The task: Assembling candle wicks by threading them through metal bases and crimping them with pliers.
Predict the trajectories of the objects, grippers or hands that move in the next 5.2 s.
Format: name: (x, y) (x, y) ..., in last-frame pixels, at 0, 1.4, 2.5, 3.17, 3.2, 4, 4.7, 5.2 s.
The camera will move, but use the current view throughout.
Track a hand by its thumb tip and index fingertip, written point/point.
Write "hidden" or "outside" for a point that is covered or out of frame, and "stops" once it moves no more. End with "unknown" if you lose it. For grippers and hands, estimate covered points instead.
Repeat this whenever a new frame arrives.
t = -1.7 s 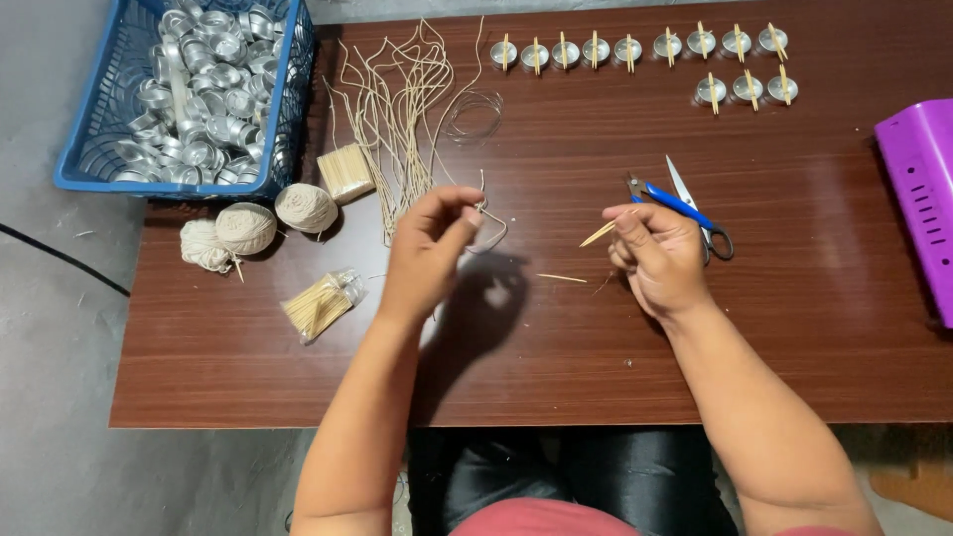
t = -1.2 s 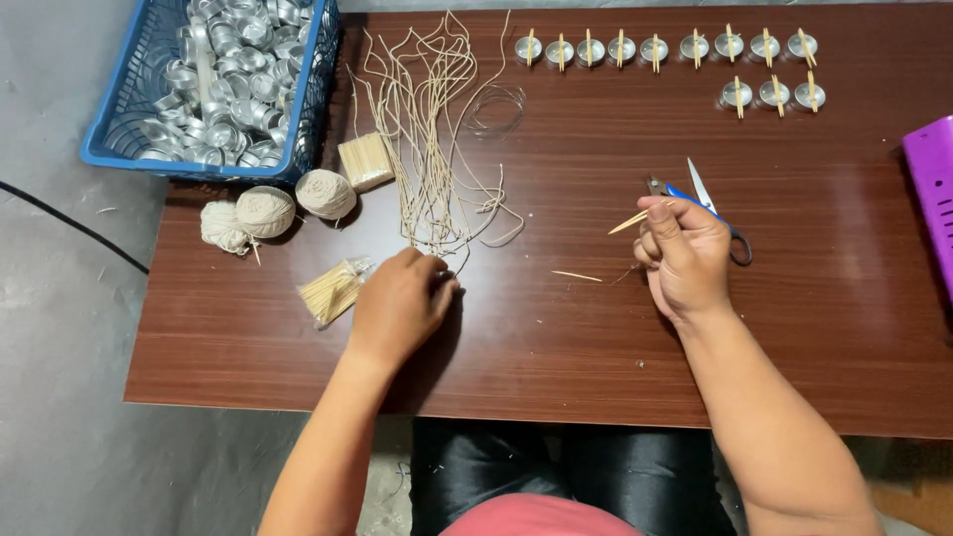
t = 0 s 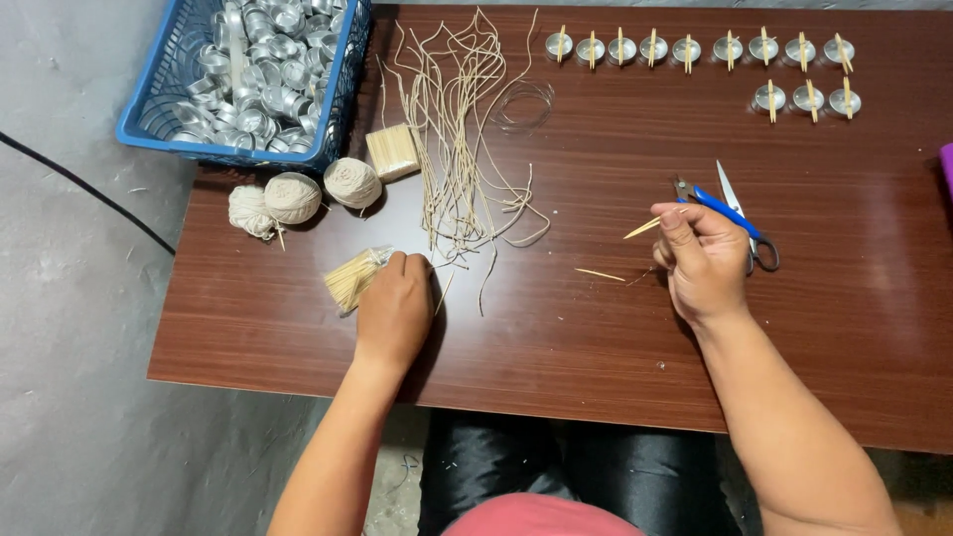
long wick string: (527, 216) (527, 216) (527, 216) (503, 185) (504, 186) hidden hidden (431, 288)
left hand: (424, 275)/(416, 275) (379, 233)/(388, 234) (499, 266)/(495, 255) (478, 198)/(480, 192) (478, 197)/(478, 189) (512, 211)/(520, 205) (501, 206)/(497, 211) (587, 215)/(592, 216)

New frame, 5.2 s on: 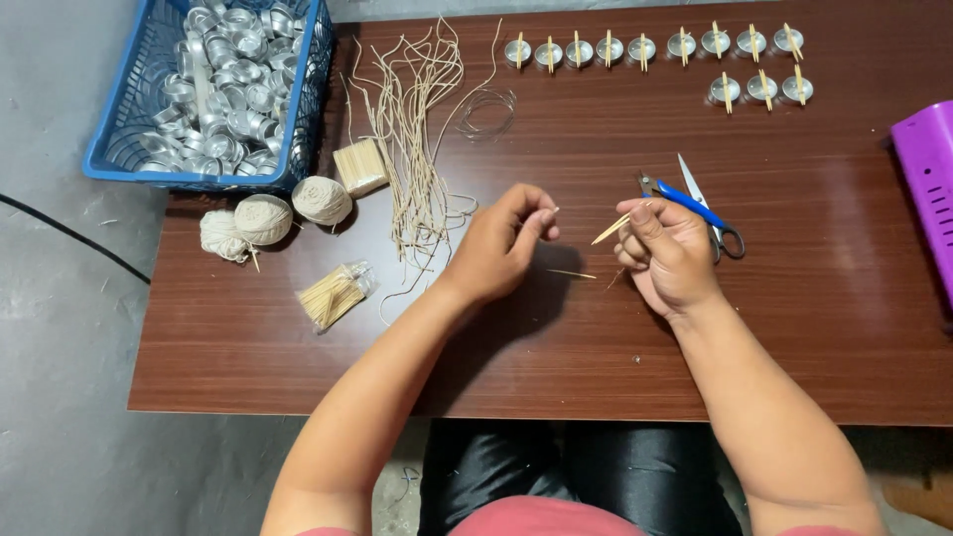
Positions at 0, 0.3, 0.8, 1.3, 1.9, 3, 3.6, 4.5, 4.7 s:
pair of wooden toothpicks: (612, 229) (600, 242) (584, 257) (582, 258) (581, 259) (579, 255) (581, 252) (572, 236) (573, 233)
short wick piece: (554, 213) (582, 230) (580, 247) (581, 251) (589, 252) hidden hidden hidden hidden
left hand: (550, 215)/(555, 216) (580, 241)/(581, 225) (578, 249)/(582, 241) (578, 251)/(583, 249) (579, 255)/(584, 251) (578, 260)/(585, 259) (581, 257)/(588, 256) (578, 247)/(581, 247) (576, 244)/(579, 242)
right hand: (633, 206)/(617, 207) (616, 219)/(598, 223) (596, 230)/(576, 235) (593, 234)/(579, 236) (584, 225)/(579, 236) (588, 231)/(582, 221) (581, 233)/(578, 238) (580, 241)/(569, 226) (580, 241)/(570, 232)

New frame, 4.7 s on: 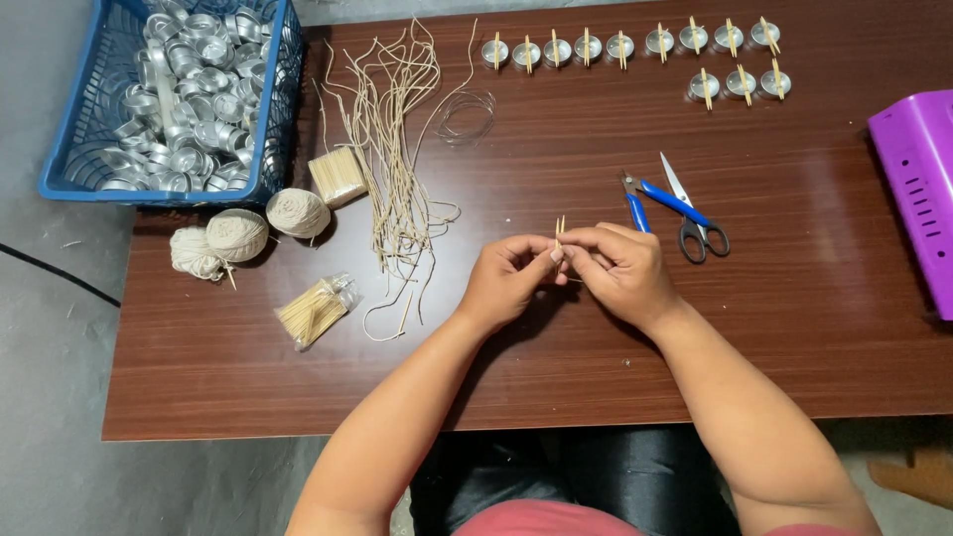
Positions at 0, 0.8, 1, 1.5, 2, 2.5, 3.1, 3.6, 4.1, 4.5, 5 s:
pair of wooden toothpicks: (560, 238) (564, 238) (564, 238) (570, 252) (572, 258) (570, 271) (570, 270) (570, 256) (567, 253) (560, 239) (563, 247)
left hand: (564, 248)/(567, 246) (565, 254)/(568, 249) (565, 254)/(569, 249) (573, 262)/(576, 256) (573, 263)/(577, 258) (569, 265)/(573, 265) (570, 264)/(573, 265) (574, 264)/(578, 253) (570, 259)/(573, 254) (559, 254)/(564, 248) (561, 261)/(567, 256)
right hand: (567, 246)/(557, 238) (569, 246)/(566, 248) (570, 250)/(568, 245) (580, 232)/(569, 229) (576, 234)/(570, 241) (569, 238)/(562, 250) (574, 238)/(567, 250) (572, 231)/(560, 238) (568, 233)/(559, 242) (590, 232)/(570, 222) (573, 240)/(554, 233)

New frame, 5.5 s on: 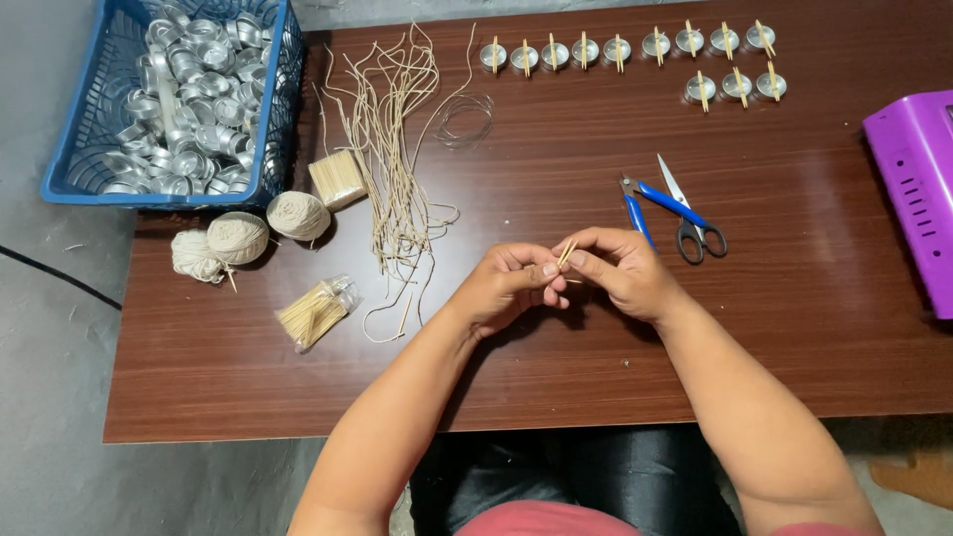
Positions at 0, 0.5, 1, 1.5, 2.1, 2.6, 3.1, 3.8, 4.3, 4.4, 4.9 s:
pair of wooden toothpicks: (566, 255) (569, 259) (568, 249) (567, 250) (564, 265) (568, 249) (561, 245) stops
short wick piece: hidden hidden hidden hidden hidden (567, 242) (552, 245) (548, 240) (545, 237) (545, 237) hidden
left hand: (558, 265)/(563, 265) (563, 271)/(566, 271) (563, 260)/(561, 240) (558, 255)/(556, 238) (558, 252)/(556, 237) (564, 253)/(581, 261) (555, 250)/(557, 260) (555, 250)/(564, 235) (542, 254)/(559, 240) (542, 255)/(560, 241) (547, 247)/(551, 237)
right hand: (569, 251)/(554, 251) (566, 259)/(558, 267) (566, 240)/(556, 249) (560, 238)/(555, 246) (567, 242)/(565, 252) (573, 229)/(569, 238) (557, 237)/(550, 245) (555, 234)/(551, 241) (567, 235)/(558, 243) (563, 235)/(559, 245) (555, 242)/(549, 245)

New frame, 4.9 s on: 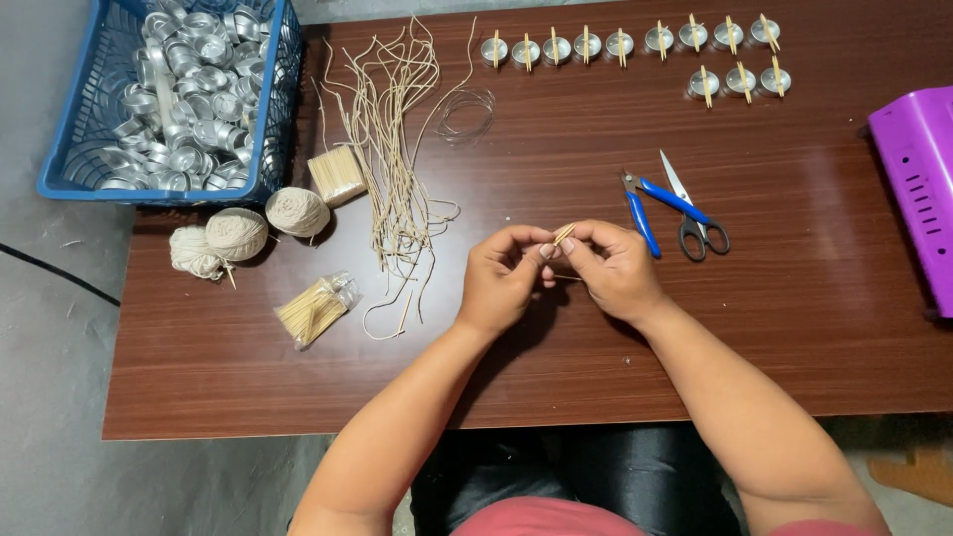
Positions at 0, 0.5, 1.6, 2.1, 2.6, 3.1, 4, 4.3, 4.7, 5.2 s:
pair of wooden toothpicks: (560, 237) (560, 240) (554, 235) (554, 241) (552, 249) (553, 256) (554, 252) stops
left hand: (547, 245)/(551, 234) (552, 246)/(556, 228) (540, 241)/(546, 232) (545, 246)/(551, 237) (549, 249)/(554, 240) (550, 256)/(555, 248) (552, 249)/(552, 249) (551, 250)/(555, 258) (548, 248)/(554, 256) (557, 251)/(560, 248)
right hand: (555, 240)/(549, 243) (561, 238)/(555, 244) (566, 244)/(562, 243) (571, 242)/(570, 235) (565, 250)/(564, 238) (564, 251)/(566, 249) (568, 252)/(566, 249) (568, 248)/(567, 247) stops

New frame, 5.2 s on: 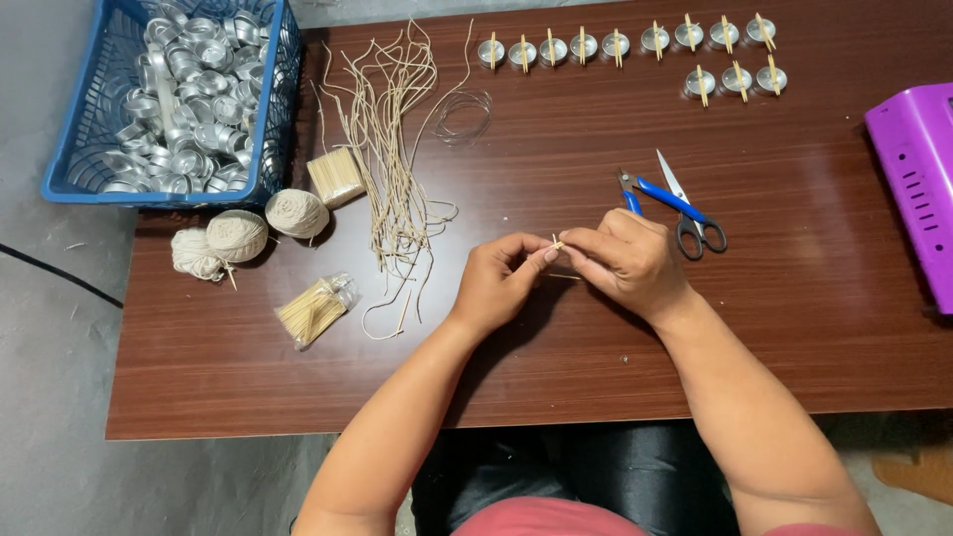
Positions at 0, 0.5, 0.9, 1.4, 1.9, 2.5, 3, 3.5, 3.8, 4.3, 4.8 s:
short wick piece: (554, 238) (545, 232) (541, 235) hidden hidden hidden (547, 253) (550, 252) (551, 252) (554, 259) hidden
left hand: (554, 251)/(558, 247) (542, 241)/(548, 243) (539, 241)/(549, 250) (539, 246)/(541, 256) (535, 251)/(535, 258) (540, 255)/(535, 262) (540, 254)/(541, 268) (545, 259)/(544, 269) (547, 259)/(548, 269) (546, 254)/(548, 271) (542, 251)/(544, 270)
right hand: (567, 245)/(564, 241) (565, 246)/(578, 232) (556, 241)/(554, 239) (559, 245)/(553, 241) (548, 252)/(546, 245) (547, 256)/(545, 246) (553, 260)/(549, 256) (572, 250)/(555, 251) (558, 254)/(552, 245) (558, 257)/(551, 245) (565, 249)/(552, 239)

